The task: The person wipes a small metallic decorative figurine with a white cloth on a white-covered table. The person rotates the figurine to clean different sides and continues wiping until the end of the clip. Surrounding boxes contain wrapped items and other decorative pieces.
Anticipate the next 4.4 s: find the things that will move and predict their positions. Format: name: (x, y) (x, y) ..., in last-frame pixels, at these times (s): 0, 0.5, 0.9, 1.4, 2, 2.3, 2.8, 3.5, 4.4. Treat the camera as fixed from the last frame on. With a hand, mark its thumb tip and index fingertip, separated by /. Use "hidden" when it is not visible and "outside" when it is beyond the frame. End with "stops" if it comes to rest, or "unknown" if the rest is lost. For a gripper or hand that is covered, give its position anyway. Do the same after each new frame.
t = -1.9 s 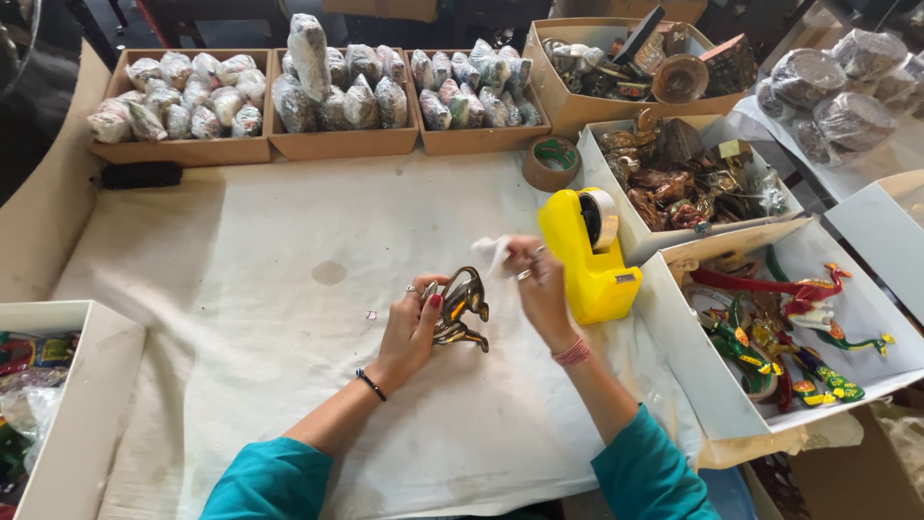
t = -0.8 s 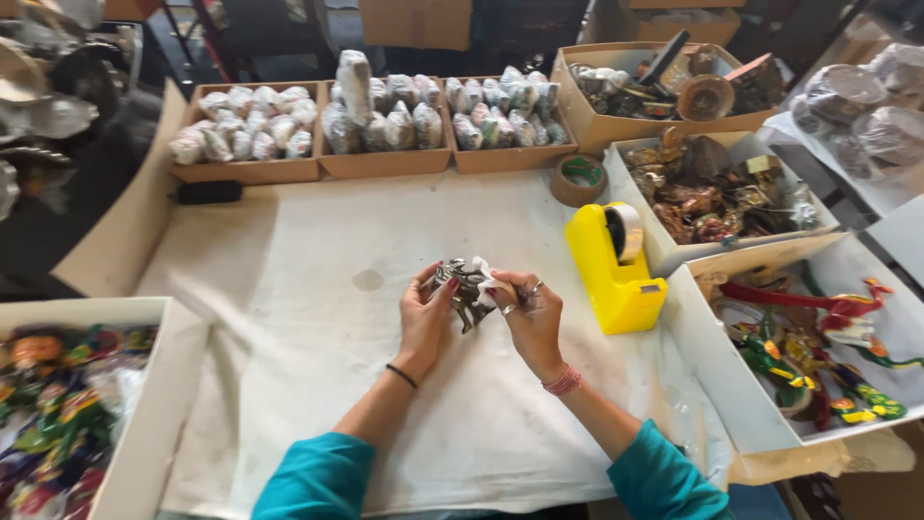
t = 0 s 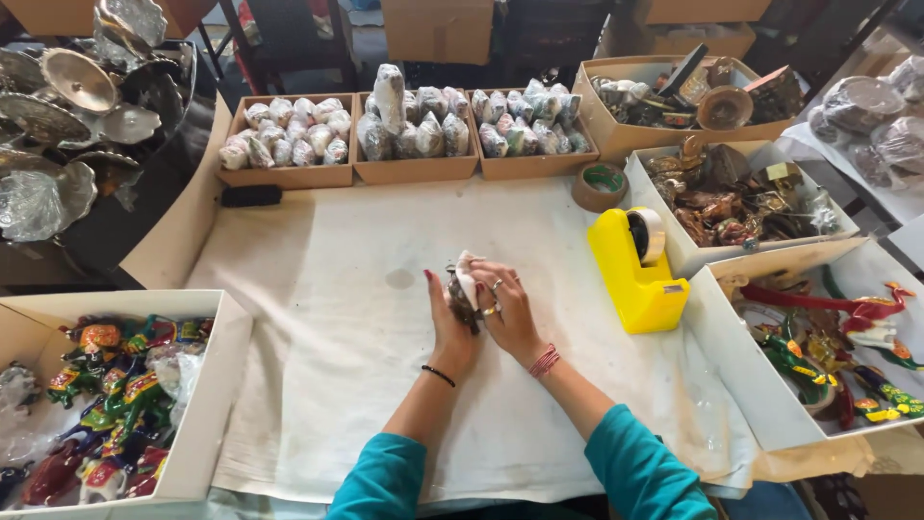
metallic lion figurine: (459, 300) (472, 308) (480, 307) (481, 308) (481, 317) (469, 306) (461, 305) (455, 295) (458, 298)
small white wiping cloth: (468, 276) (483, 281) (492, 275) (496, 274) (482, 271) (482, 265) (471, 267) (481, 263) (476, 269)
left hand: (425, 274)/(469, 261) (448, 274)/(490, 271) (465, 275)/(492, 264) (466, 277)/(494, 264) (460, 274)/(491, 261) (446, 275)/(484, 270) (434, 272)/(477, 261) (424, 269)/(463, 265) (412, 268)/(468, 263)
right hand: (478, 285)/(470, 273) (489, 291)/(482, 276) (498, 288)/(490, 275) (503, 290)/(499, 278) (485, 304)/(480, 288) (491, 299)/(482, 287) (488, 297)/(480, 282) (482, 294)/(471, 273) (484, 288)/(483, 279)

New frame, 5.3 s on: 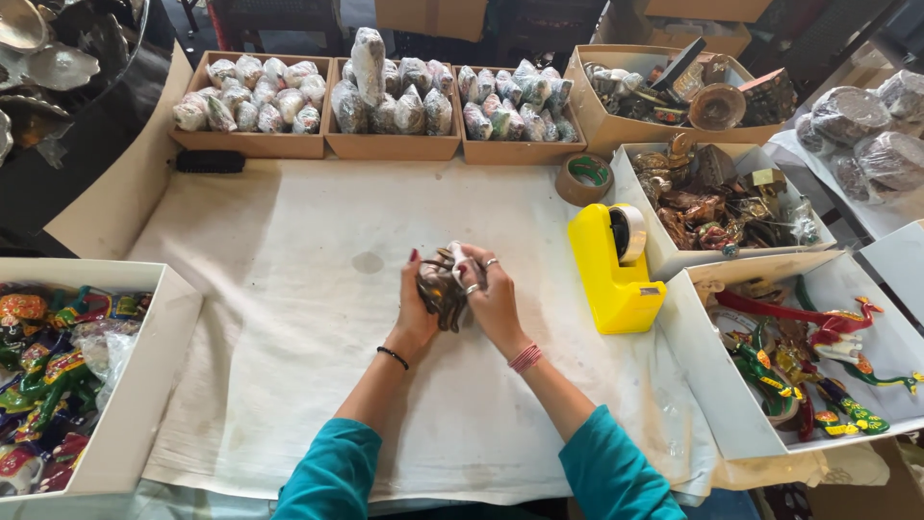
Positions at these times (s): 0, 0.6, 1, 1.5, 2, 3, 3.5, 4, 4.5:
metallic lion figurine: (440, 289) (444, 300) (463, 301) (428, 280) (448, 287) (429, 277) (424, 282) stops
small white wiping cloth: (461, 261) (451, 264) (468, 267) (455, 257) (464, 254) (448, 261) (442, 283) stops
left hand: (413, 256)/(452, 257) (402, 252)/(442, 251) (474, 305)/(463, 249) (403, 266)/(428, 231) (426, 281)/(447, 234) (408, 244)/(422, 264) (409, 244)/(424, 262) (405, 241)/(418, 264) (402, 244)/(417, 266)
right hand: (464, 268)/(461, 252) (465, 259)/(459, 252) (487, 258)/(480, 251) (476, 256)/(470, 247) (474, 256)/(458, 246) (452, 273)/(451, 245) (430, 290)/(427, 271) (438, 288)/(437, 261) (435, 287)/(428, 263)

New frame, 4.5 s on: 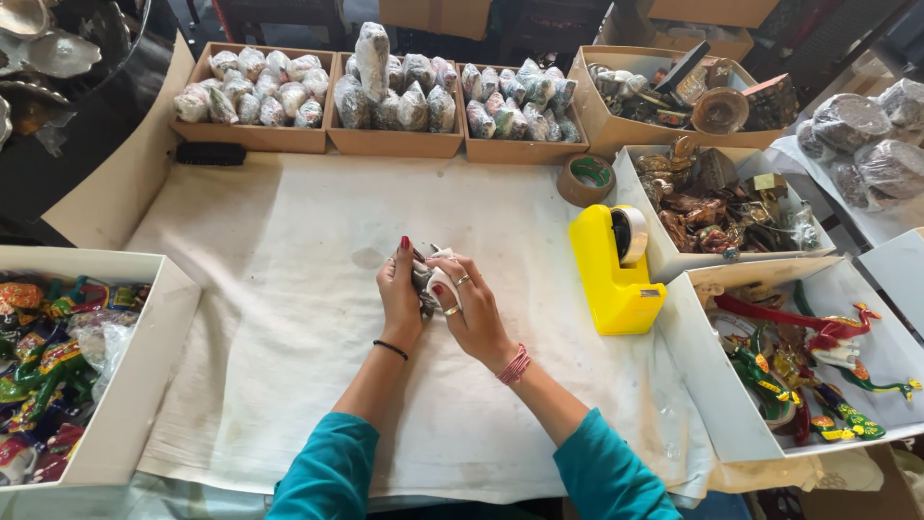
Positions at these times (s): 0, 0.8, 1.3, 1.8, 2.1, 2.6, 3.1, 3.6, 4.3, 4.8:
small white wiping cloth: (440, 280) (444, 274) (441, 272) (461, 273) (461, 273) (473, 282) (435, 259) (445, 256) (448, 245) (454, 247)
left hand: (402, 242)/(416, 265) (399, 242)/(414, 264) (402, 240)/(417, 261) (423, 246)/(431, 263) (420, 246)/(428, 266) (411, 243)/(424, 260) (395, 240)/(409, 256) (418, 243)/(414, 253) (388, 243)/(399, 249) (390, 247)/(400, 255)
right hand: (435, 287)/(428, 262) (451, 279)/(453, 244) (444, 281)/(456, 241) (459, 269)/(457, 264) (457, 271)/(470, 268) (463, 274)/(482, 281) (444, 292)/(426, 267) (439, 293)/(429, 278) (457, 269)/(448, 245) (457, 267)/(461, 253)

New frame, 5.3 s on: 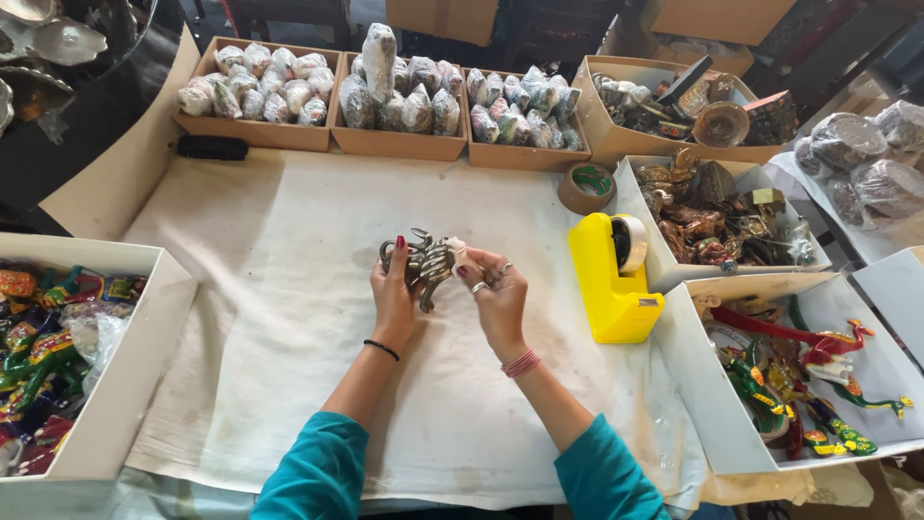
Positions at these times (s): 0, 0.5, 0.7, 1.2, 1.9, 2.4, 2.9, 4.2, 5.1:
metallic lion figurine: (427, 266) (466, 271) (475, 277) (452, 264) (470, 264) (434, 258) (442, 262) (451, 257) (453, 261)
small white wiping cloth: (456, 253) (498, 242) (499, 247) (471, 240) (464, 248) (459, 253) (473, 268) (505, 245) (452, 251)
left hand: (399, 243)/(406, 252) (452, 269)/(460, 268) (462, 280)/(468, 263) (444, 266)/(446, 249) (465, 277)/(462, 253) (415, 256)/(428, 250) (413, 255)/(432, 249) (456, 262)/(448, 257) (469, 279)/(450, 263)
right hand: (463, 268)/(469, 251) (507, 254)/(511, 241) (505, 257)/(507, 243) (465, 276)/(474, 244) (474, 258)/(487, 248) (462, 279)/(459, 255) (476, 273)/(477, 253) (530, 244)/(511, 244) (467, 273)/(460, 251)

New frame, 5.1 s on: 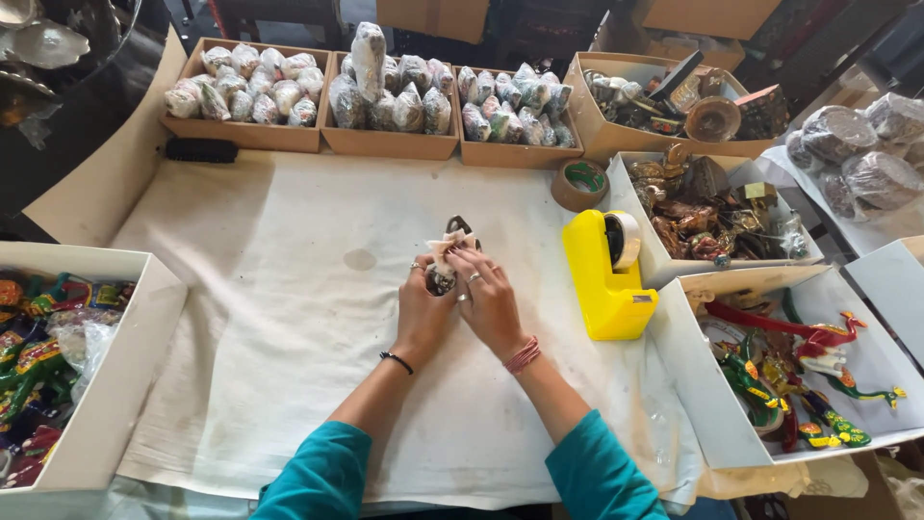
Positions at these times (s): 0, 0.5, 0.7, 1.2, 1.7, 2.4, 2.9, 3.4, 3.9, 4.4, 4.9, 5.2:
metallic lion figurine: (446, 260) (446, 261) (443, 260) (450, 270) (449, 276) (438, 286) (444, 277) (453, 275) (444, 269) (442, 266) (445, 270) (455, 266)
small white wiping cloth: (445, 250) (450, 255) (480, 237) (459, 247) (459, 252) (443, 263) (453, 256) (472, 260) (465, 252) (473, 251) (513, 225) (438, 260)
left hand: (463, 278)/(444, 262) (457, 276)/(443, 258) (466, 273)/(424, 248) (470, 282)/(440, 253) (468, 286)/(452, 255) (458, 284)/(448, 253) (462, 289)/(449, 259) (469, 287)/(451, 260) (462, 279)/(444, 260) (460, 273)/(441, 253) (462, 278)/(441, 256) (458, 283)/(454, 259)
right hand: (461, 272)/(453, 250) (451, 274)/(456, 264) (481, 254)/(484, 246) (476, 259)/(468, 246) (480, 258)/(471, 253) (458, 279)/(457, 264) (473, 269)/(470, 257) (491, 256)/(486, 256) (484, 260)/(474, 252) (481, 263)/(482, 253) (520, 244)/(528, 229) (446, 288)/(437, 262)

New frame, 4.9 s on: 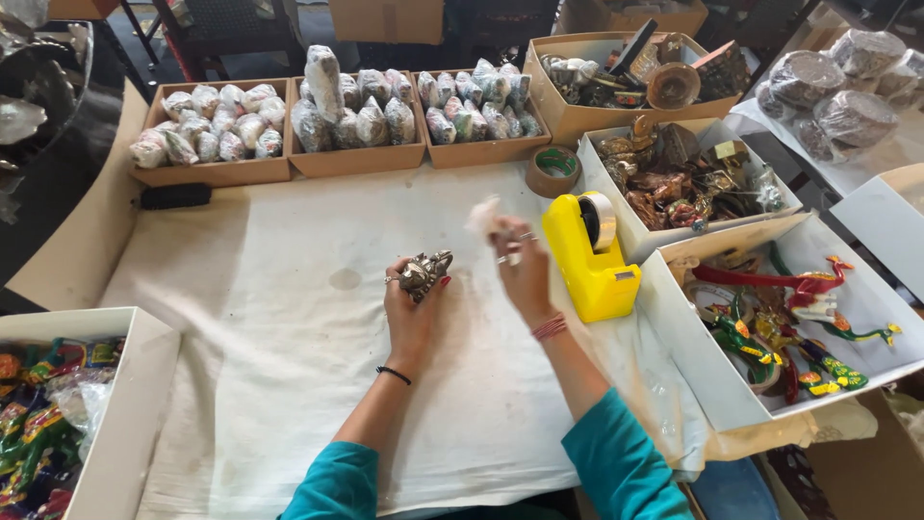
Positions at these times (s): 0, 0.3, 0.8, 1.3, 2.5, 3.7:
metallic lion figurine: (424, 273) (434, 268) (449, 260) (425, 295) hidden (420, 276)
small white wiping cloth: (485, 220) (412, 265) (412, 267) (426, 271) (411, 280) (522, 240)
left hand: (442, 279)/(419, 260) (439, 284)/(433, 261) (445, 284)/(439, 271) (437, 292)/(442, 270) (428, 279)/(420, 257) (434, 293)/(408, 263)
right hand: (495, 237)/(501, 221) (426, 291)/(412, 267) (428, 295)/(411, 281) (438, 287)/(426, 270) (442, 291)/(414, 280) (454, 272)/(464, 237)

